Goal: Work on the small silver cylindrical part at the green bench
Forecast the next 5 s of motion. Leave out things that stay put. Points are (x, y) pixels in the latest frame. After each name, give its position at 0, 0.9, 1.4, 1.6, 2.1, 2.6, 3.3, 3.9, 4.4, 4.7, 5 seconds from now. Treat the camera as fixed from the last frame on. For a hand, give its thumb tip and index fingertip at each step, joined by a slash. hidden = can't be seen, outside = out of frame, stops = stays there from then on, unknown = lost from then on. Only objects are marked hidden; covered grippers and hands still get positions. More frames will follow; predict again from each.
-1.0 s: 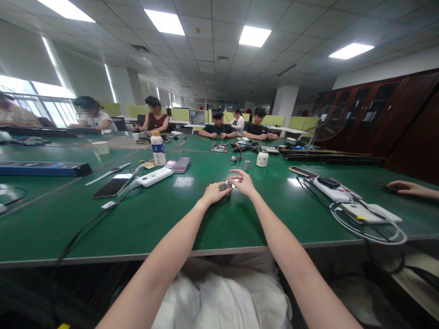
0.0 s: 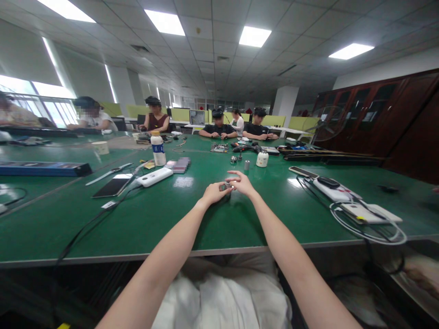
right hand: (230, 184)/(227, 173) (230, 181)/(231, 171) (238, 190)/(236, 181) (239, 188)/(237, 180) (239, 189)/(237, 181) (231, 180)/(232, 171) (228, 182)/(228, 172) stops

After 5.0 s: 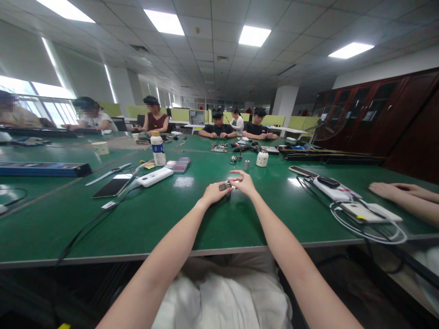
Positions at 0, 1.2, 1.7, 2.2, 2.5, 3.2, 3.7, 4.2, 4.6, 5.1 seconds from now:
right hand: (230, 183)/(229, 173) (231, 183)/(232, 172) (231, 182)/(232, 170) (229, 182)/(230, 172) (230, 179)/(232, 171) (239, 186)/(239, 181) (236, 186)/(237, 186) (230, 181)/(228, 179) (230, 182)/(227, 181) (234, 182)/(226, 183)

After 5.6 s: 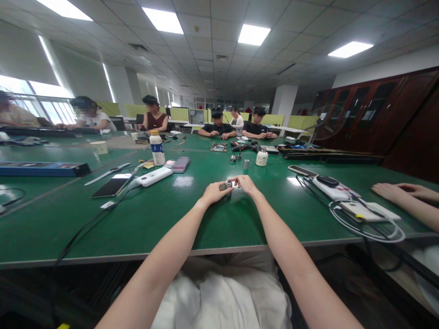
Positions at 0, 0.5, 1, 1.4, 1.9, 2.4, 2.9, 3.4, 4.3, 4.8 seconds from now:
right hand: (237, 179)/(228, 182) (231, 183)/(226, 182) (231, 183)/(227, 182) (230, 182)/(228, 181) (234, 184)/(233, 183) (234, 189)/(234, 186) (233, 184)/(234, 184) (230, 180)/(229, 180) stops

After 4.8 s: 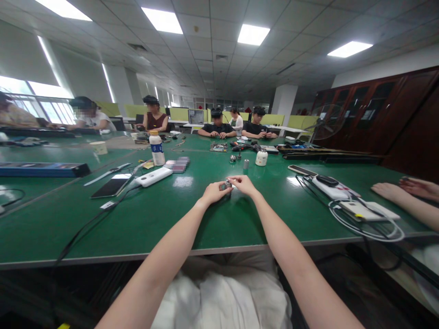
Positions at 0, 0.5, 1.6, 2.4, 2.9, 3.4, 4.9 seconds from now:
right hand: (228, 180)/(227, 180) (229, 181)/(227, 182) (230, 183)/(226, 182) (233, 179)/(233, 179) (235, 188)/(236, 188) (234, 188)/(236, 188) (228, 181)/(228, 182)

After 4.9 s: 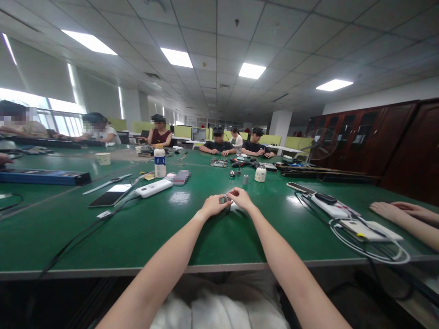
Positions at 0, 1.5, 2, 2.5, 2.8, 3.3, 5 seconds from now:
left hand: (232, 203)/(228, 202) (230, 197)/(224, 193) (228, 192)/(225, 193) (228, 192)/(226, 193) (227, 192)/(226, 191) (227, 191)/(225, 190) (228, 193)/(222, 193)

